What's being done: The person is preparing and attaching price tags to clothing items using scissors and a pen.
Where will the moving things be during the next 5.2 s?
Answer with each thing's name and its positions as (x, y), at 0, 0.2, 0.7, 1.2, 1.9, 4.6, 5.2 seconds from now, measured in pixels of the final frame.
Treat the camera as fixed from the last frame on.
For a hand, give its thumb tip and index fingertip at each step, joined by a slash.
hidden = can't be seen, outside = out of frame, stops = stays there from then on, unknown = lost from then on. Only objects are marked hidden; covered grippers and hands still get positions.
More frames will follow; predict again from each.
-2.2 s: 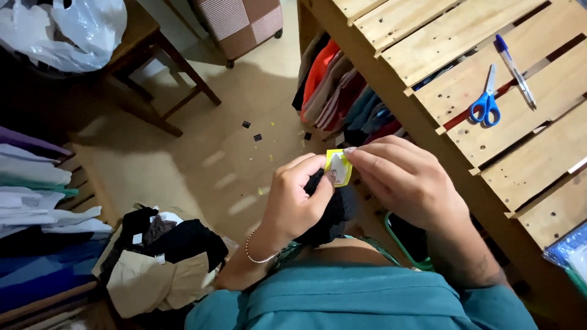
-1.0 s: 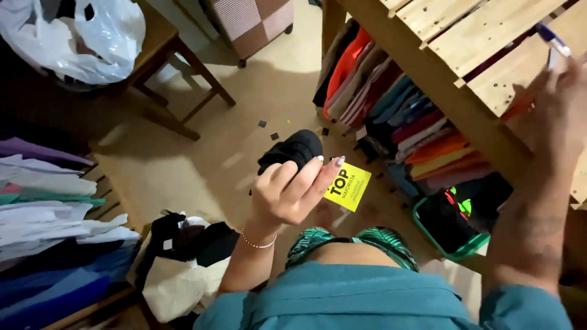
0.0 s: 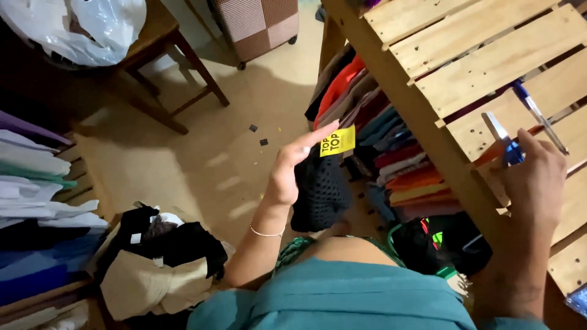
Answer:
black crochet garment: (320, 191) (325, 186) (323, 190) (313, 209) (310, 206) outside (459, 61)
yellow price tag: (338, 141) (330, 134) (336, 143) (328, 155) (323, 157) outside (519, 127)
blue-handled scissors: (506, 144) (500, 142) (361, 191) (345, 190) (339, 190) outside outside
blue-capped ballpoint pen: (539, 116) (539, 116) (539, 116) (539, 116) (539, 116) (539, 116) (560, 117)
left hand: (305, 150)/(333, 126) (321, 145)/(318, 113) (328, 146)/(325, 147) (317, 155)/(316, 165) (312, 155)/(314, 169) outside (518, 122)/(524, 123)
right hand: (505, 163)/(513, 147) (504, 160)/(509, 136) (359, 214)/(346, 186) (345, 208)/(332, 178) (340, 208)/(326, 181) outside (550, 155)/(553, 132)

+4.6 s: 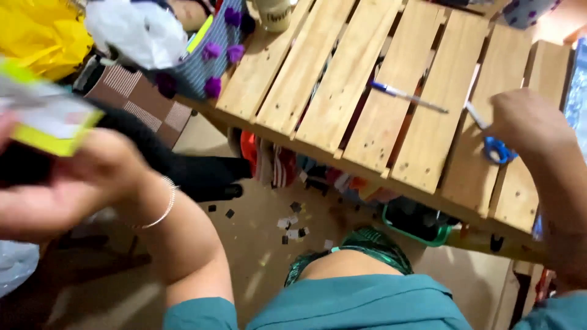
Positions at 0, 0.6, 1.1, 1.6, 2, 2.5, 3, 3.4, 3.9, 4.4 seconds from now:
black crochet garment: (151, 156) (309, 94) (309, 98) (302, 103) (301, 103) (301, 105) (301, 105) (300, 104) (300, 104) (303, 100)
yellow price tag: (46, 112) (393, 115) (390, 118) (383, 120) (380, 126) (380, 128) (380, 128) (380, 127) (380, 127) (383, 117)
blue-capped ballpoint pen: (408, 97) (413, 92) (467, 91) (443, 86) (438, 94) (439, 97) (442, 94) (441, 95) (442, 93) hidden
left hand: (80, 119)/(56, 112) (389, 112)/(393, 110) (384, 113)/(385, 117) (379, 123)/(379, 120) (378, 126)/(378, 122) (375, 128)/(378, 123) (375, 129)/(378, 123) (375, 128)/(378, 122) (374, 129)/(377, 123) (370, 112)/(377, 113)
right hand: (493, 131)/(501, 133) (436, 108)/(424, 89) (431, 108)/(431, 99) (388, 117)/(391, 112) (385, 119)/(392, 117) (386, 120)/(394, 118) (388, 116)/(395, 114) (388, 115)/(396, 114) (389, 110)/(398, 111) (423, 84)/(427, 68)

